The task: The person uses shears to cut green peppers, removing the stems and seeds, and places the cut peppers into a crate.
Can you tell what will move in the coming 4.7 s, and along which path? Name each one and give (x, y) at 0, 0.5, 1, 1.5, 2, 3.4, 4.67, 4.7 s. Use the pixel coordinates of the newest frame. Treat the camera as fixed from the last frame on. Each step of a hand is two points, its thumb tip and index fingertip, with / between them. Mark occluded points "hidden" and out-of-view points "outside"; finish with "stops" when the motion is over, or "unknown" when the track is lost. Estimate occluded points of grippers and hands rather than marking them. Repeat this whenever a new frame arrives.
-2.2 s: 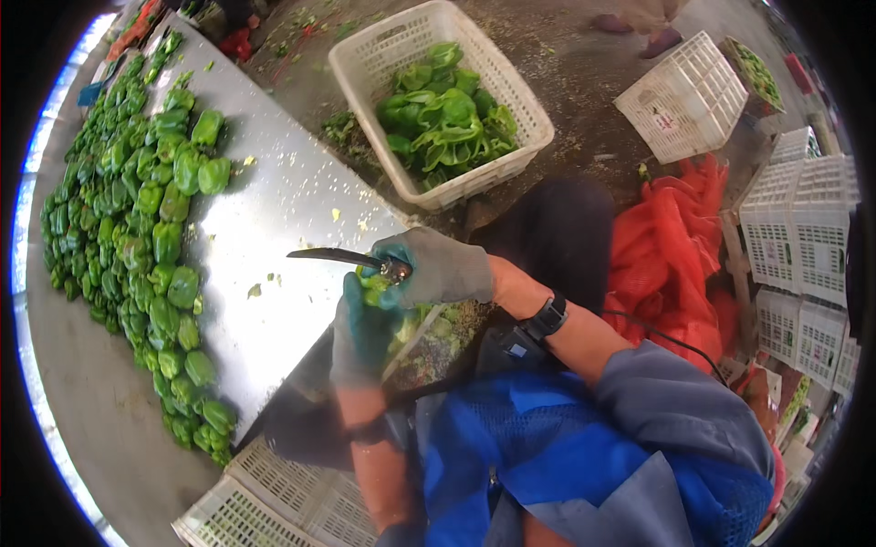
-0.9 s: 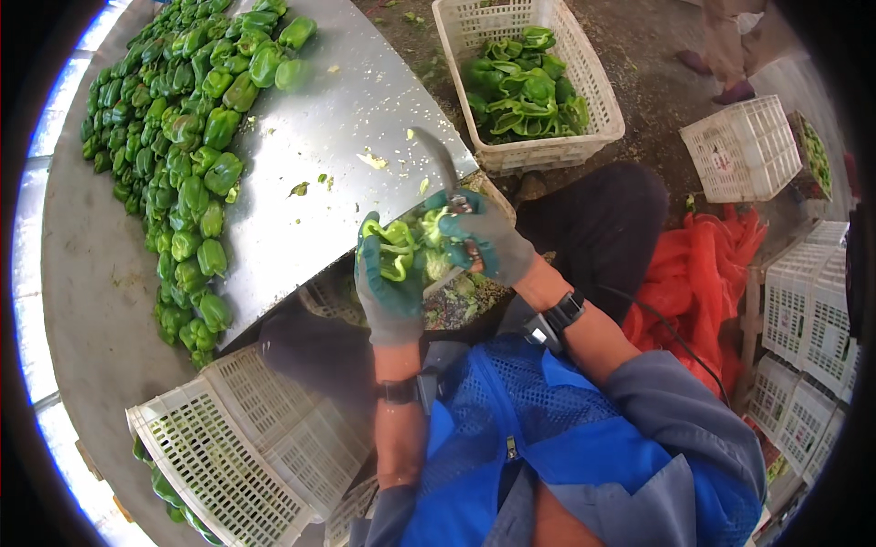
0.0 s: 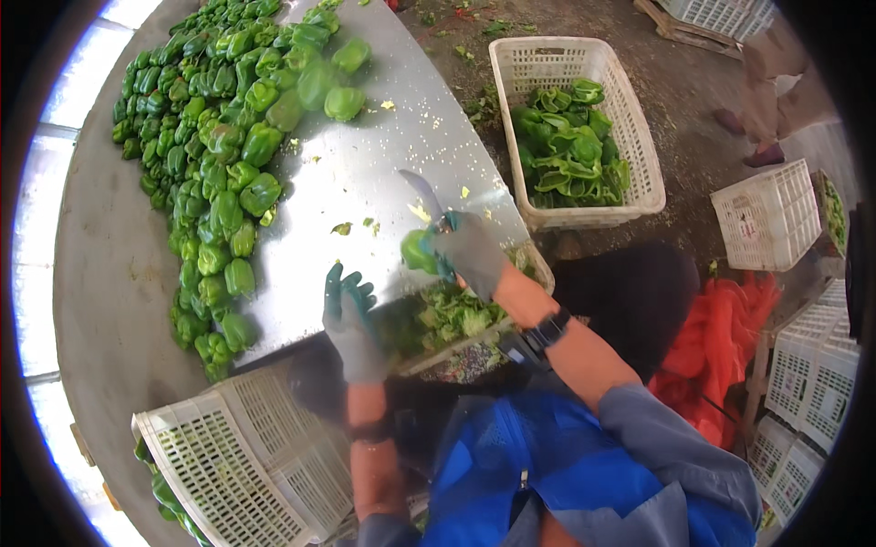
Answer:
curved knife: (433, 205) (568, 55) (383, 33) (339, 34) (324, 58) (394, 172) hidden hidden
green bell pepper: (316, 82) (316, 82) (316, 82) (320, 105) (320, 179) (341, 235) (367, 262) (368, 262)
round green bell pepper: (344, 103) (344, 103) (344, 103) (355, 126) (371, 158) (386, 208) (399, 198) (399, 198)
brown-tinged green pepper: (285, 109) (285, 109) (285, 109) (289, 118) (308, 175) (308, 228) stops
green bell pepper: (352, 55) (352, 55) (352, 55) (361, 68) (343, 108) (363, 154) stops
green bell pepper: hidden hidden (312, 72) (332, 85) (338, 138) (346, 193) stops
green bell pepper: hidden hidden hidden (325, 51) (314, 81) (344, 123) stops
green bell pepper: hidden hidden hidden (305, 82) (311, 126) (306, 153) stops
left hand: (348, 283)/(342, 266) (309, 108)/(288, 95) (260, 86)/(245, 83) (309, 79)/(302, 71) (316, 123)/(297, 108) (349, 224)/(333, 225) (405, 269)/(347, 253) (404, 269)/(345, 254)
right hand: (422, 244)/(427, 244) (550, 86)/(567, 91) (363, 37)/(379, 47) (330, 58)/(337, 52) (316, 87)/(316, 71) (386, 209)/(400, 191) (420, 271)/(421, 251) (420, 270)/(422, 251)

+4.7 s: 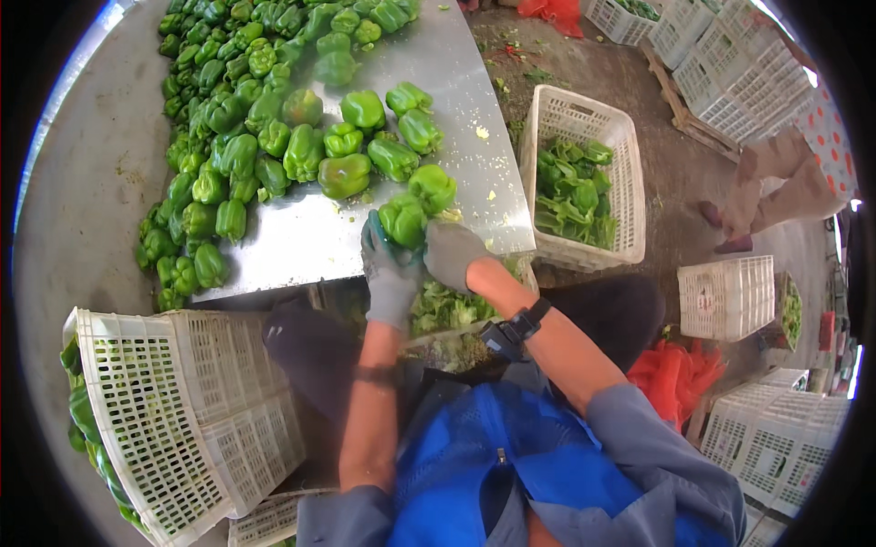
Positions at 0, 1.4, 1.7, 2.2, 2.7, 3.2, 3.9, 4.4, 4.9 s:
curved knife: hidden hidden (418, 204) (358, 258) hidden hidden (490, 238) (475, 252) (439, 251)
green bell pepper: (402, 220) (371, 281) (368, 285) (349, 278) (414, 213) (509, 252) (466, 263) (462, 278) (420, 298)
left hand: (416, 245)/(370, 212) (338, 279)/(370, 251) (335, 277)/(373, 248) (341, 276)/(347, 260) (343, 257)/(332, 247) (498, 147)/(476, 119) (497, 287)/(448, 237) (473, 276)/(463, 253) (428, 293)/(418, 268)
right hand: (433, 249)/(436, 235) (416, 247)/(419, 227) (404, 237)/(413, 212) (370, 295)/(375, 282) (409, 233)/(423, 211) (518, 249)/(503, 235) (481, 274)/(495, 266) (465, 289)/(471, 263) (430, 301)/(443, 271)

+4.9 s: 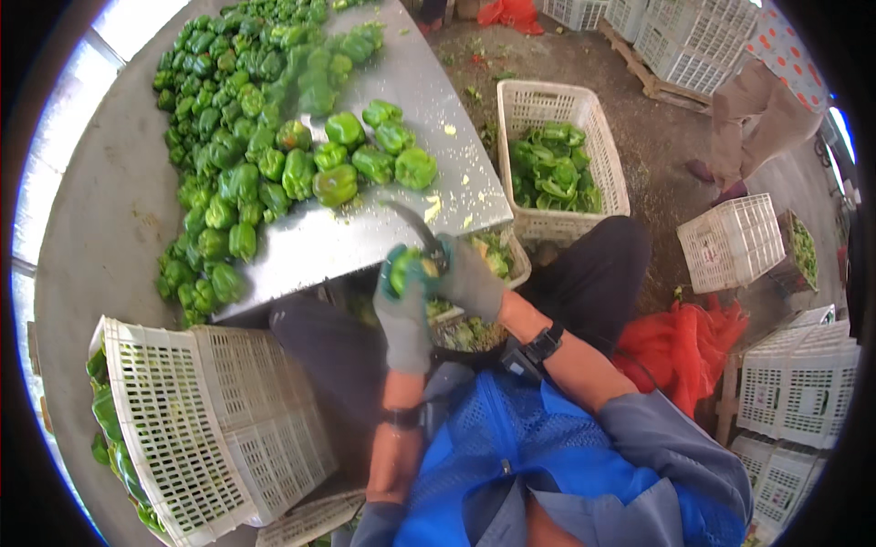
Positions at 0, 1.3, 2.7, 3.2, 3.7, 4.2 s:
curved knife: (422, 232) (430, 320) (505, 178) (407, 246) (411, 232) (415, 219)
round green bell pepper: (415, 168) (415, 168) (395, 199) (397, 225) (395, 225) (389, 238)
left hand: (414, 267)/(405, 249) (357, 264)/(384, 249) (411, 206)/(374, 181) (411, 241)/(376, 220) (392, 227)/(388, 223) (374, 242)/(383, 234)
right hand: (420, 278)/(430, 251) (424, 338)/(424, 307) (497, 201)/(494, 194) (430, 251)/(427, 235) (423, 255)/(424, 245) (417, 241)/(421, 253)

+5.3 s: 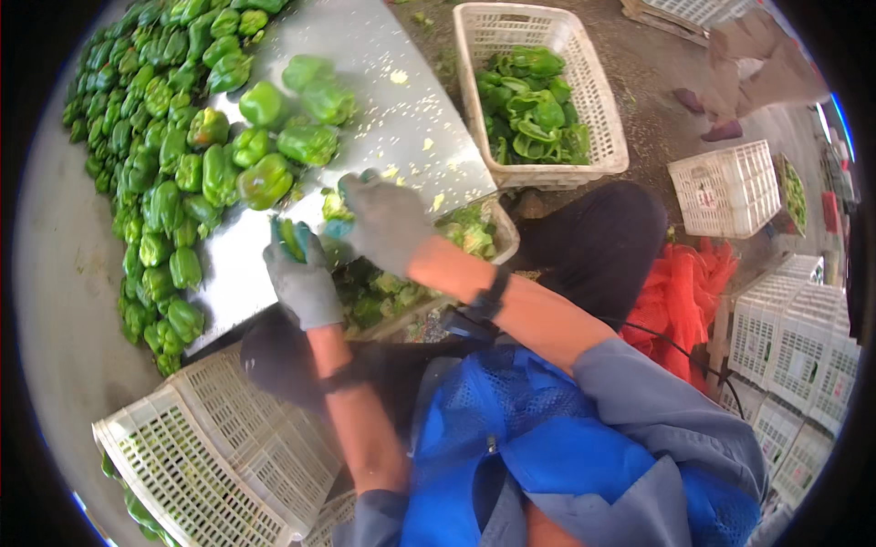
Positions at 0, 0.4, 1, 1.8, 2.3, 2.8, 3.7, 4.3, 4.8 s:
curved knife: (398, 203) (409, 201) (432, 214) (417, 211) (471, 194) (469, 201) (361, 246) (437, 187) (458, 216)
round green bell pepper: (337, 205) (391, 234) (429, 238) (421, 247) (400, 258) (316, 255) (370, 240) (347, 241) (348, 208)
left hand: (302, 230)/(276, 227) (274, 252)/(273, 243) (422, 224)/(423, 206) (425, 254)/(402, 223) (384, 262)/(394, 236) (313, 268)/(298, 237) (343, 261)/(359, 231) (362, 252)/(328, 223) (348, 204)/(319, 187)
right hand: (345, 228)/(357, 196) (391, 245)/(392, 236) (457, 255)/(450, 213) (421, 249)/(430, 227) (450, 255)/(434, 242) (459, 241)/(470, 221) (380, 268)/(385, 250) (407, 251)/(398, 247) (446, 254)/(440, 244)

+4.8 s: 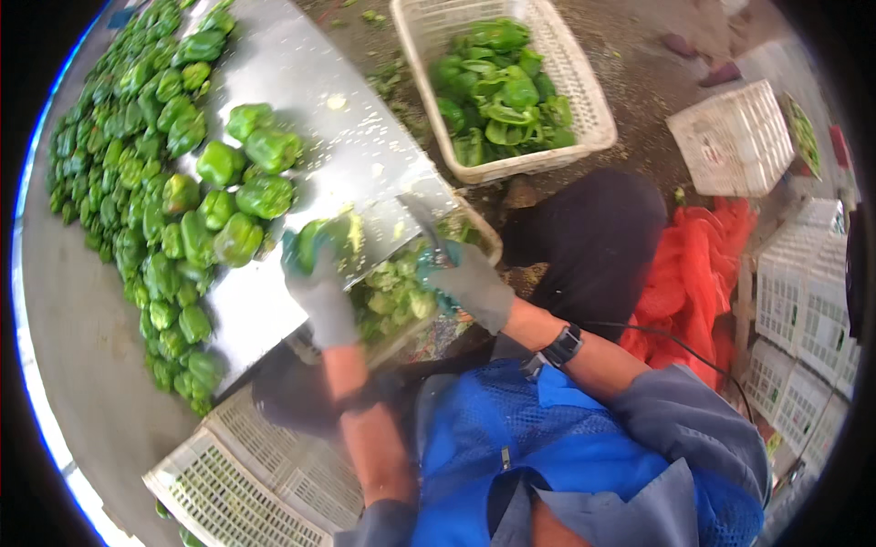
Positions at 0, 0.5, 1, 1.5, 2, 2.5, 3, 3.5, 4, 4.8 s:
curved knife: (431, 234) (424, 237) (383, 257) (323, 274) (325, 283) (326, 292) (319, 236) (320, 274) (324, 312) (291, 242)
brown-tinged green pepper: (238, 239) (238, 235) (307, 280) (310, 276) (310, 284) (314, 296) (306, 324) (327, 320) (346, 342) (303, 273)
left hand: (321, 241)/(293, 228) (253, 242)/(213, 228) (327, 292)/(295, 279) (331, 291)/(295, 280) (305, 300)/(294, 280) (303, 307)/(310, 288) (270, 338)/(290, 291) (289, 331)/(322, 285) (330, 340)/(314, 308) (265, 319)/(255, 310)
right hand: (423, 279)/(419, 265) (423, 277)/(420, 266) (395, 292)/(395, 273) (356, 295)/(358, 279) (359, 303)/(358, 283) (360, 313)/(351, 300) (332, 271)/(342, 268) (356, 355)/(349, 337) (362, 315)/(344, 289) (306, 285)/(318, 247)

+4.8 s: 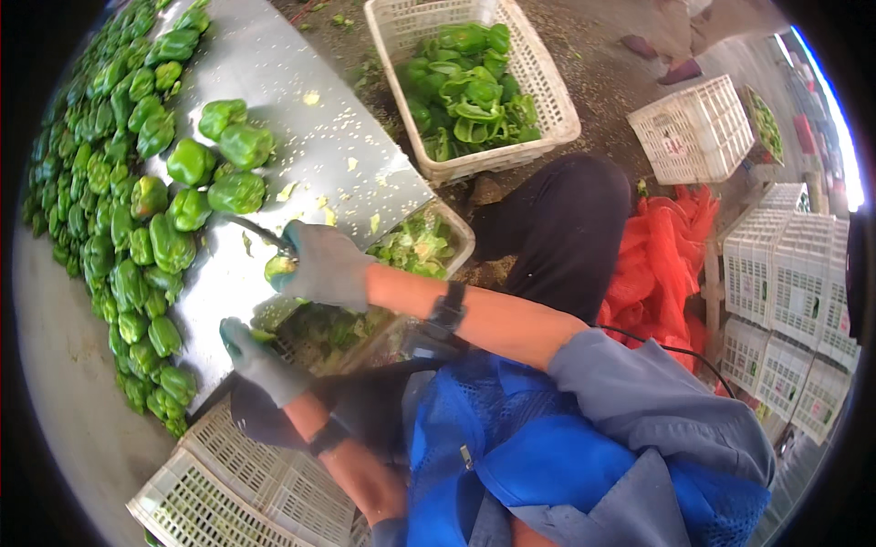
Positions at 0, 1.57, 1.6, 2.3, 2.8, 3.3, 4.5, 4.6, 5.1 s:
curved knife: (267, 237) (380, 238) (372, 239) (399, 224) (395, 227) (362, 241) (382, 198) (380, 195) (382, 178)
brown-tinged green pepper: (281, 268) (377, 282) (377, 283) (368, 295) (338, 303) (371, 302) (354, 250) (347, 249) (359, 214)
left hand: (239, 322)/(227, 314) (389, 287)/(352, 252) (393, 285)/(357, 253) (329, 311)/(331, 261) (290, 320)/(304, 275) (343, 304)/(352, 264) (368, 286)/(342, 253) (365, 288)/(340, 256) (352, 279)/(333, 258)
right hand: (283, 281)/(294, 243) (387, 281)/(399, 253) (385, 281)/(396, 255) (392, 286)/(384, 267) (395, 271)/(410, 234) (374, 289)/(376, 275) (378, 214)/(378, 238) (371, 231)/(376, 245) (377, 244)/(371, 226)

